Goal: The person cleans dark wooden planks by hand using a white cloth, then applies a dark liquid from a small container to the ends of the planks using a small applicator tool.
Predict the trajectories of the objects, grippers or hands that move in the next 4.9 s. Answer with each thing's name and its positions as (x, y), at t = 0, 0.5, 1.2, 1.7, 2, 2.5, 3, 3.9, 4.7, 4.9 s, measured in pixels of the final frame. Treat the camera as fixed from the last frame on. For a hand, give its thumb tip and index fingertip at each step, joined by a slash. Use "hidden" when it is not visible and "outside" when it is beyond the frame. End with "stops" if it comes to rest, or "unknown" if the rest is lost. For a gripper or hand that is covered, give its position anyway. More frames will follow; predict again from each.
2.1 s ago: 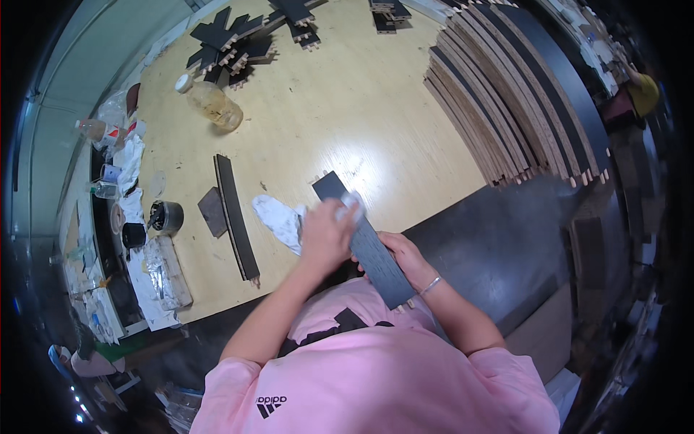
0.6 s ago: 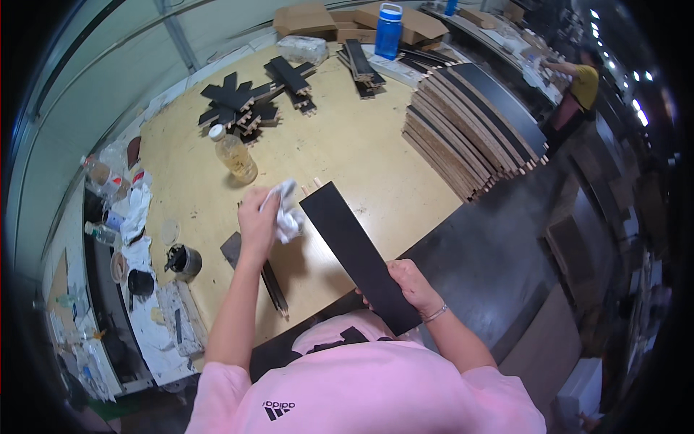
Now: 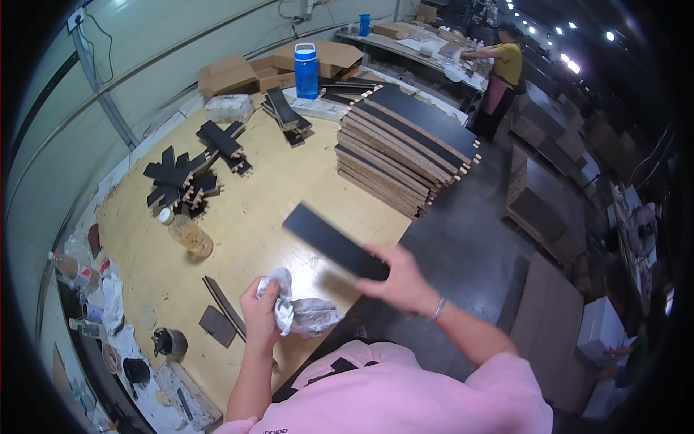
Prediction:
dark wooden plank with dowels: (338, 245) (399, 122) (417, 127) stops
dark wooden plank with dowels: (226, 309) (226, 309) (235, 324) (228, 326) (232, 324) (242, 325) (299, 328) (293, 309) (311, 319) (305, 315)
white cloth: (298, 310) (298, 314) (203, 396) (210, 351) (209, 344) (232, 355) (253, 327) (294, 334) (293, 313) (274, 305)
left hand: (275, 282)/(279, 282) (276, 296)/(280, 297) (152, 423)/(152, 403) (196, 342)/(187, 330) (190, 332)/(186, 322) (225, 344)/(217, 332) (280, 288)/(273, 290) (341, 349)/(352, 341) (291, 289)/(291, 283) (268, 273)/(268, 275)
right hand: (362, 286)/(368, 249) (417, 148)/(420, 135) (254, 335)/(269, 323) (277, 317)/(287, 323) (263, 355)/(264, 327) (290, 316)/(276, 314) (348, 325)/(330, 338) (348, 300)/(331, 310) (356, 320)/(337, 336) (352, 319)/(336, 330)

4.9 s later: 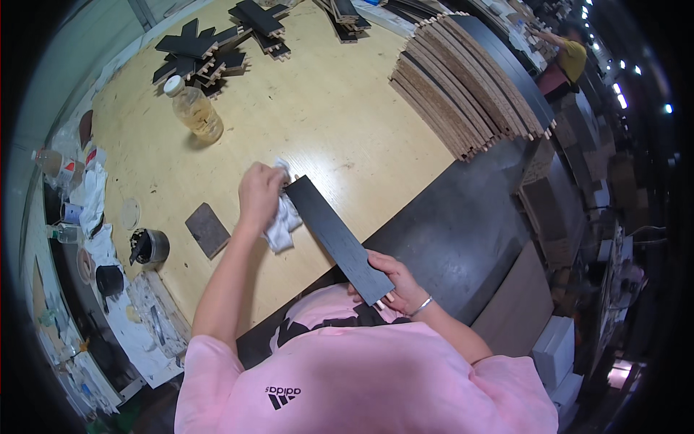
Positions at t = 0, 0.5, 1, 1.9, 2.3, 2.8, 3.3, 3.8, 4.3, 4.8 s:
dark wooden plank with dowels: (338, 240) (339, 243) (355, 252) (361, 256) (377, 216) (372, 215) (366, 232) (388, 183) (353, 230) (360, 222)
white cloth: (282, 215) (259, 211) (322, 234) (305, 229) (349, 241) (335, 244) (261, 178) (355, 262) (297, 167) (320, 212)
left hand: (283, 175)/(282, 177) (249, 190)/(249, 183) (334, 213)/(333, 204) (318, 194)/(319, 187) (365, 253)/(382, 240) (364, 273)/(382, 264) (241, 148)/(247, 142) (348, 290)/(371, 276) (290, 138)/(300, 118) (330, 187)/(330, 180)
right hand: (374, 250)/(351, 259) (368, 260)/(359, 245) (383, 257)/(361, 274) (376, 254)/(351, 279) (390, 221)/(367, 232) (390, 205)/(357, 217) (401, 244)/(364, 254) (405, 184)/(366, 199) (393, 239)/(362, 249) (401, 247)/(367, 246)

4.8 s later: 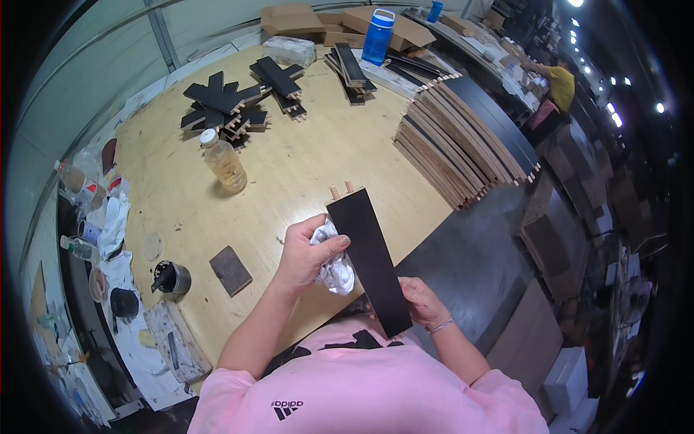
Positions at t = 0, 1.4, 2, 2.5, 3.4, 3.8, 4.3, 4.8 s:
dark wooden plank with dowels: (372, 260) (411, 222) (398, 255) (401, 260) (358, 264) (342, 262) (334, 255) (338, 256)
white cloth: (333, 260) (353, 286) (319, 269) (177, 195) (185, 204) stops
small dark applicator stick: (161, 280) (161, 280) (161, 280) (151, 283) (136, 287) (122, 308) stops
round translucent lid: (152, 246) (152, 246) (152, 246) (152, 246) (152, 246) (152, 246) (150, 246) (155, 271)
left hand: (346, 236)/(346, 231) (355, 313)/(373, 301) (303, 265)/(311, 251) (157, 208)/(147, 188) (136, 301)/(132, 295) (122, 315)/(120, 311) (157, 256)/(145, 237) (175, 281)/(157, 248)
right hand: (404, 286)/(375, 287) (433, 212)/(396, 227) (423, 252)/(386, 272) (424, 250)/(392, 274) (377, 248)/(352, 276) (360, 244)/(339, 276) (352, 241)/(332, 268) (357, 241)/(336, 269)

